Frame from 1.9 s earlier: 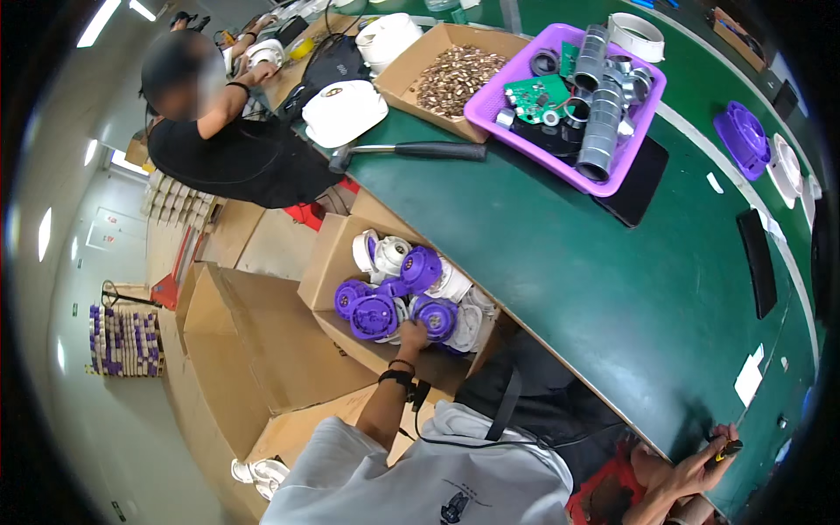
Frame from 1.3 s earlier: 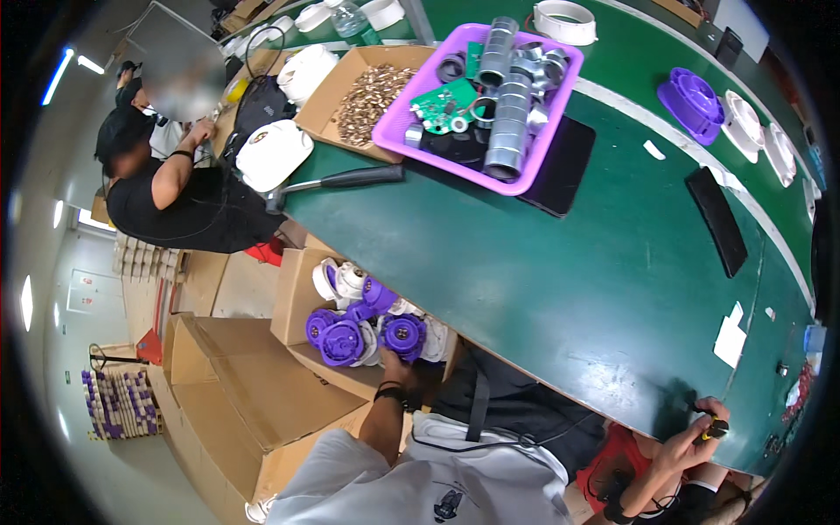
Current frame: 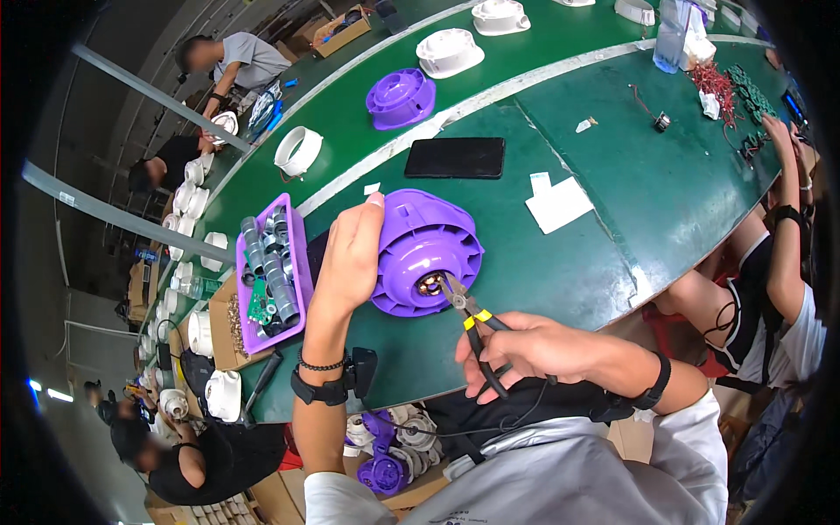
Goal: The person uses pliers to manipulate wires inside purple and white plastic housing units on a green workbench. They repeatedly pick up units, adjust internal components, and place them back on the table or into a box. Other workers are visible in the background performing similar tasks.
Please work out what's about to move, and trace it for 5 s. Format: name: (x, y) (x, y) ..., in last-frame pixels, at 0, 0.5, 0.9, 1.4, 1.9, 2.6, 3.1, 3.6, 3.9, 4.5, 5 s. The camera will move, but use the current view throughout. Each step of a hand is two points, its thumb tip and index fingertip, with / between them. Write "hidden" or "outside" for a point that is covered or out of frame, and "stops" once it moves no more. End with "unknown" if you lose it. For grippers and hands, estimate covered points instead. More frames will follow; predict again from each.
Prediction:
yellow and black pliers: (472, 315) (494, 324) (503, 315) (513, 271) (498, 316) (489, 305) (488, 303) (474, 314) (463, 318) (455, 326) (467, 323)
purple plastic housing: (423, 253) (446, 260) (460, 257) (459, 233) (454, 242) (447, 238) (448, 241) (436, 253) (424, 254) (417, 257) (431, 258)
left hand: (383, 212)/(379, 213) (423, 207)/(413, 226) (459, 204)/(443, 212) (462, 175)/(447, 165) (444, 182)/(430, 194) (428, 190)/(426, 177) (438, 191)/(434, 184) (401, 200)/(397, 217) (370, 211)/(391, 208) (353, 222)/(386, 217) (389, 217)/(397, 216)
right hand: (483, 352)/(463, 358) (504, 355)/(488, 369) (498, 336)/(523, 358) (521, 292)/(544, 297) (498, 345)/(485, 350) (492, 333)/(481, 345) (477, 322)/(509, 345) (463, 335)/(491, 353) (454, 336)/(481, 357) (442, 345)/(472, 358) (463, 350)/(473, 365)

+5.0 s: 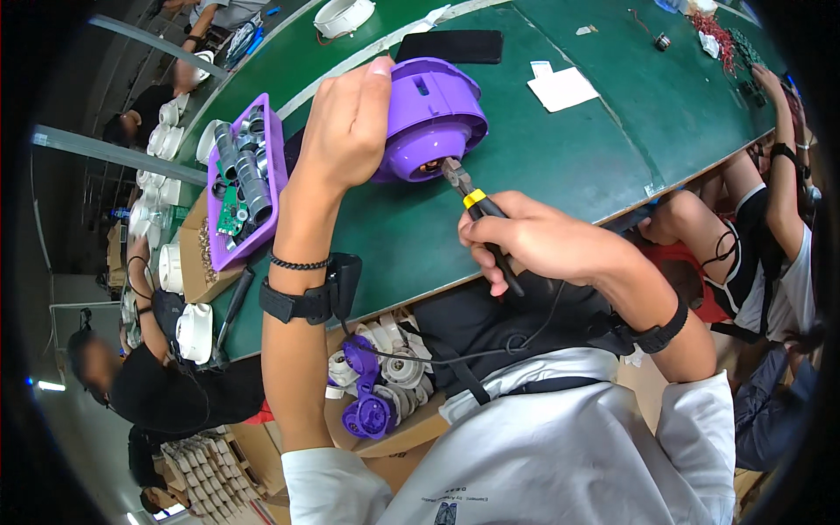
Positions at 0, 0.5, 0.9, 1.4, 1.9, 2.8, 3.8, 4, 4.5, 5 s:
yellow and black pliers: (471, 196) (483, 185) (488, 181) (490, 174) (507, 207) (428, 186) (422, 203) (430, 201) (421, 203) (428, 203)
purple plastic housing: (428, 121) (439, 114) (448, 110) (448, 109) (437, 102) (386, 124) (388, 132) (387, 136) (387, 126) (390, 123)
left hand: (383, 67)/(389, 81) (403, 61)/(402, 74) (421, 57)/(415, 47) (430, 45)/(417, 53) (416, 37)/(405, 56) (313, 84)/(342, 88) (296, 119)/(336, 107) (274, 127)/(317, 106) (301, 110)/(340, 105) (304, 103)/(356, 108)
right hand: (467, 228)/(479, 250) (475, 217)/(501, 229) (491, 200)/(507, 220) (487, 196)/(506, 201) (506, 240)/(485, 240) (452, 221)/(378, 233) (465, 233)/(364, 237) (468, 241)/(377, 235) (465, 229)/(367, 233) (460, 246)/(406, 256)

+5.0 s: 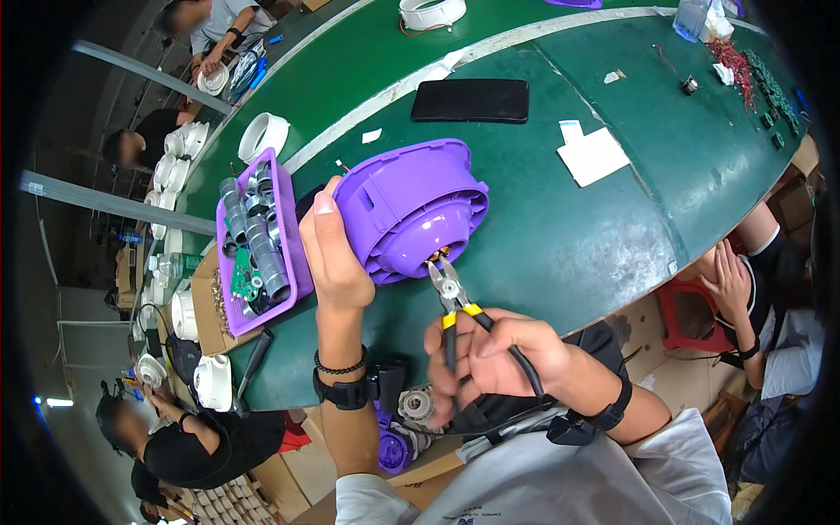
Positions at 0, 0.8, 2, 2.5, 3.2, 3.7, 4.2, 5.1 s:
yellow and black pliers: (455, 304) (456, 308) (488, 305) (478, 282) (488, 295) (499, 286) (491, 271) (475, 270)
purple plastic housing: (412, 210) (409, 209) (429, 197) (426, 202) (444, 207) (465, 204) (459, 198) (400, 184)
left hand: (316, 193)/(373, 187) (316, 195)/(372, 176) (353, 154)/(390, 156) (342, 164)/(390, 172) (374, 160)/(399, 176) (423, 152)/(420, 183) (420, 142)/(416, 173) (382, 117)/(370, 138)
right hand: (488, 350)/(435, 358) (468, 346)/(446, 353) (491, 346)/(462, 344) (492, 309)/(456, 333) (472, 316)/(487, 338) (479, 306)/(496, 326) (476, 287)/(491, 309) (488, 291)/(502, 285)

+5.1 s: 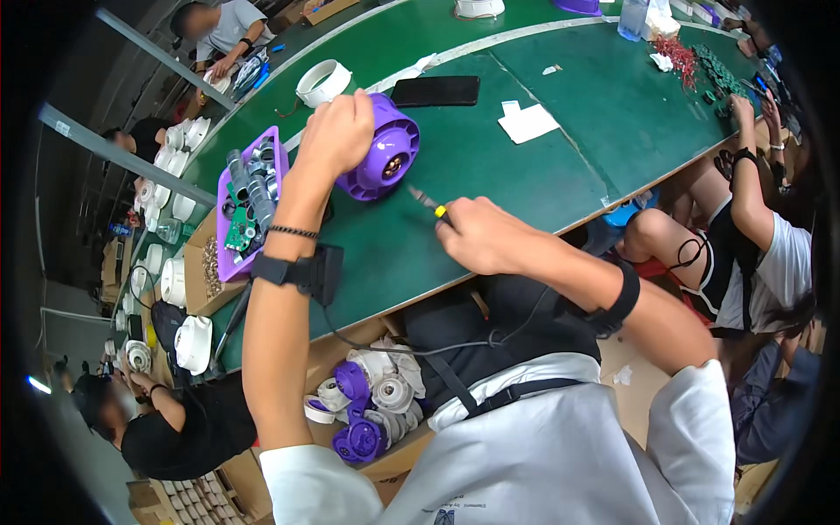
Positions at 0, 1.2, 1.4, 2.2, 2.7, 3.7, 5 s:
yellow and black pliers: (437, 210) (406, 201) (405, 202) (416, 200) (415, 204) (561, 175) (552, 171)
purple plastic housing: (381, 148) (370, 157) (370, 158) (382, 155) (387, 155) (370, 155) (349, 118)
left hand: (371, 95)/(361, 115) (342, 113)/(342, 116) (341, 114)/(342, 116) (368, 103)/(359, 126) (370, 103)/(362, 120) (356, 119)/(353, 110) (335, 75)/(322, 99)
right hand: (447, 225)/(461, 227) (409, 215)/(399, 238) (408, 215)/(398, 241) (404, 213)/(423, 235) (400, 214)/(416, 232) (553, 185)/(563, 201) (561, 184)/(567, 145)

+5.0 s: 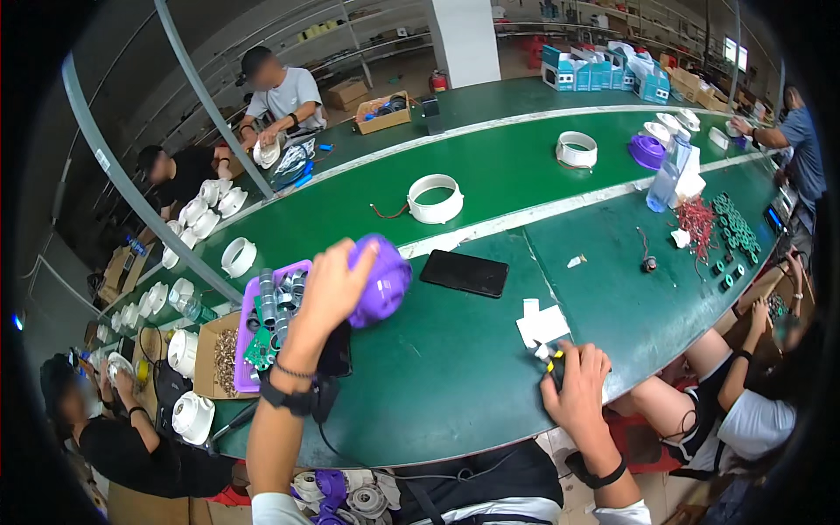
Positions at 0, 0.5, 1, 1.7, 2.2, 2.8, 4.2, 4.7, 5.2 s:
yellow and black pliers: (551, 361) (561, 353) (561, 352) (559, 353) (557, 356) (548, 349) (548, 349) (548, 349) (536, 338)
purple plastic housing: (375, 280) (339, 213) (326, 208) (371, 216) stops
left hand: (370, 246)/(354, 259) (348, 239)/(347, 225) (329, 221)/(326, 218) (435, 188)/(427, 193) (438, 194)/(428, 195) (466, 199)/(454, 177) (402, 327)/(412, 304) outside outside
right hand: (556, 377)/(570, 342) (558, 378)/(571, 344) (561, 373)/(574, 340) (553, 376)/(570, 344) (549, 376)/(567, 343) (593, 162)/(595, 156) (571, 355)/(578, 291) (602, 309)/(598, 282) (554, 347)/(551, 323)

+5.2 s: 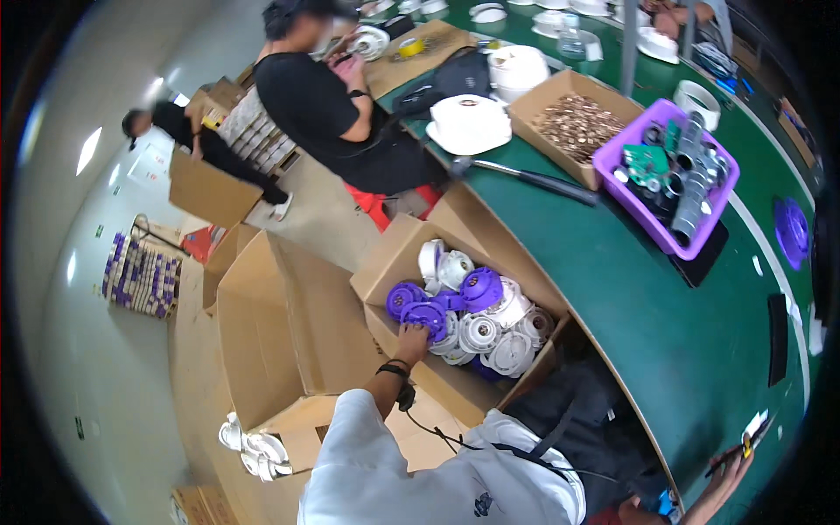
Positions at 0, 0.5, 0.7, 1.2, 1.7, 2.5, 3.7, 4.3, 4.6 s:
yellow and black pliers: (747, 445) (707, 457) (684, 444) (692, 417) (693, 410) (681, 411) (702, 405) (708, 409) (703, 413)
purple plastic housing: (424, 320) (502, 303) (685, 332) (728, 337) (733, 340) (723, 350) (735, 342) stops
left hand: (428, 343)/(425, 330) (453, 293)/(465, 270) (681, 314)/(669, 300) (750, 312)/(732, 308) (757, 301)/(734, 301) (742, 320)/(723, 317) (770, 329)/(758, 315) (774, 320)/(748, 304) (773, 333)/(753, 311)
right hand: (735, 462)/(744, 443) (681, 467)/(682, 450) (645, 461)/(650, 449) (657, 440)/(660, 428) (667, 437)/(662, 415) (670, 418)/(651, 425) (682, 415)/(669, 404) (692, 414)/(675, 423) (686, 405)/(675, 420)

